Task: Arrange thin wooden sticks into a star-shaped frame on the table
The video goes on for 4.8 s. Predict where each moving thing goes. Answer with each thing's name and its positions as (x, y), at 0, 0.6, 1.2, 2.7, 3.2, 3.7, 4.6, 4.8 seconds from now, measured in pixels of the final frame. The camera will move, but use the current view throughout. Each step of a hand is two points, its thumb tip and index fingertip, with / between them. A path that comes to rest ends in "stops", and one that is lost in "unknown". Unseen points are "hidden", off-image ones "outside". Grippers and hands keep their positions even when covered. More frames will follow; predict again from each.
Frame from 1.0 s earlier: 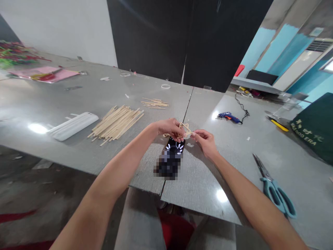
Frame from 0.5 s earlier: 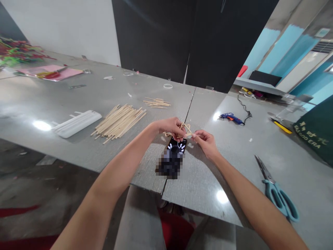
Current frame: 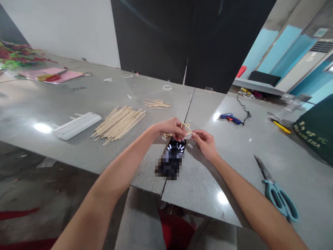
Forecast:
star-shaped wooden stick frame: (186, 129) (187, 128) (186, 124) (175, 121) (178, 121) stops
star-shaped wooden stick frame: (168, 135) (168, 135) (168, 135) (168, 135) (168, 135) (171, 127) (173, 122) (173, 122)
left hand: (189, 139)/(185, 138) (191, 138)/(186, 136) (191, 133)/(186, 132) (170, 124)/(173, 121) (165, 133)/(162, 132) (169, 126)/(168, 126) (167, 118)/(166, 119) (174, 123)/(174, 116)
right hand: (192, 133)/(192, 133) (193, 132)/(194, 134) (196, 131)/(195, 134) (199, 128)/(199, 131) (199, 128)/(199, 132) (199, 128)/(199, 132) (202, 127)/(200, 135) (202, 126)/(200, 136)

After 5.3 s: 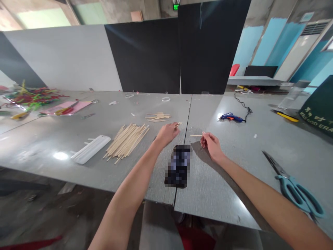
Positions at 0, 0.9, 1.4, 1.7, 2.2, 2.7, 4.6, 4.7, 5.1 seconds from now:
star-shaped wooden stick frame: (178, 124) (178, 118) (180, 119) (179, 122) (174, 123) (166, 121) (168, 125) (168, 126) (176, 123)
star-shaped wooden stick frame: (176, 127) (177, 121) (178, 122) (178, 124) (173, 124) (165, 123) (167, 126) (167, 126) (175, 124)
left hand: (176, 130)/(178, 126) (178, 117)/(178, 119) (179, 117)/(179, 122) (178, 117)/(179, 123) (173, 118)/(175, 121) (164, 118)/(166, 117) (167, 121)/(166, 119) (169, 123)/(167, 119) (175, 125)/(176, 128)

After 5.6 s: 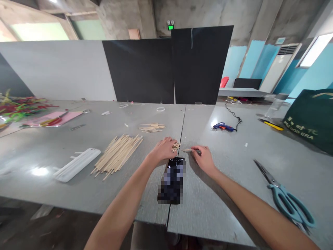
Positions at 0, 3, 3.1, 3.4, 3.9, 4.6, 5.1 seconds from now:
short thin wooden stick: (189, 150) (196, 148) stops
left hand: (175, 152)/(177, 144) (147, 130)/(149, 129) (147, 131)/(149, 130) (153, 130)/(152, 128) unknown
right hand: (192, 150)/(189, 150) (201, 150)/(198, 151) stops

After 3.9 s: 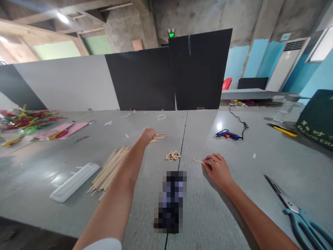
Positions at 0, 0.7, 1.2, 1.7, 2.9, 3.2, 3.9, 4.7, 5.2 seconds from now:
short thin wooden stick: (199, 162) (199, 161) (199, 160) (200, 148) (198, 155) (198, 155) (208, 159) (207, 159) (202, 162)
thin wooden stick: hidden hidden (155, 128) (197, 147) (197, 156) (197, 156) (155, 144) (179, 150) (180, 155)
right hand: (204, 162)/(202, 164) (204, 162)/(202, 164) (205, 162)/(202, 164) (202, 156)/(199, 157) (195, 163)/(194, 166) (195, 163)/(194, 165) (203, 158)/(204, 165) (206, 165)/(208, 170) (205, 167)/(207, 168)

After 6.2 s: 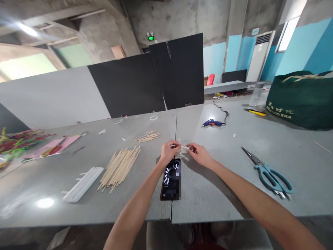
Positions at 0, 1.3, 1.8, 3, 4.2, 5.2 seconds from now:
short thin wooden stick: (186, 148) (188, 149) (188, 150) (189, 152) (201, 144) (192, 148)
thin wooden stick: (184, 147) (186, 147) (187, 150) (188, 153) hidden (193, 149)
left hand: (180, 146)/(181, 146) (186, 146)/(175, 132) (187, 147)/(177, 133) (188, 149)/(179, 134) (170, 144)/(171, 139) (174, 149)/(171, 137)
right hand: (187, 150)/(186, 148) (187, 149)/(188, 149) (185, 153)/(188, 151) (186, 156)/(189, 154) (202, 145)/(200, 142) (196, 152)/(194, 148)

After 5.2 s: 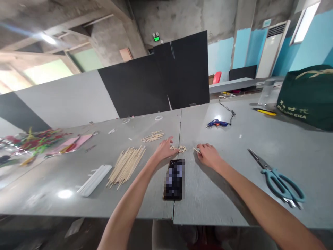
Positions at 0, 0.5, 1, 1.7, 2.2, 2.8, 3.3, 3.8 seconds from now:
star-shaped wooden stick frame: (182, 149) (177, 146) (179, 148) hidden hidden (174, 149) stops
short thin wooden stick: (196, 149) (193, 150) (159, 127) (152, 132) stops
thin wooden stick: (197, 151) (193, 150) (200, 148) (200, 148) (200, 148) (160, 136) (152, 137) (150, 139)
left hand: (179, 150)/(175, 138) (179, 149)/(180, 145) (181, 146)/(179, 144) (179, 144)/(179, 144) (176, 144)/(177, 144) unknown
right hand: (200, 153)/(199, 149) (202, 152)/(197, 150) (166, 125)/(164, 124) (167, 119)/(165, 121) (213, 146)/(208, 142) (169, 136)/(167, 138) (167, 133)/(163, 133) (163, 136)/(164, 136)

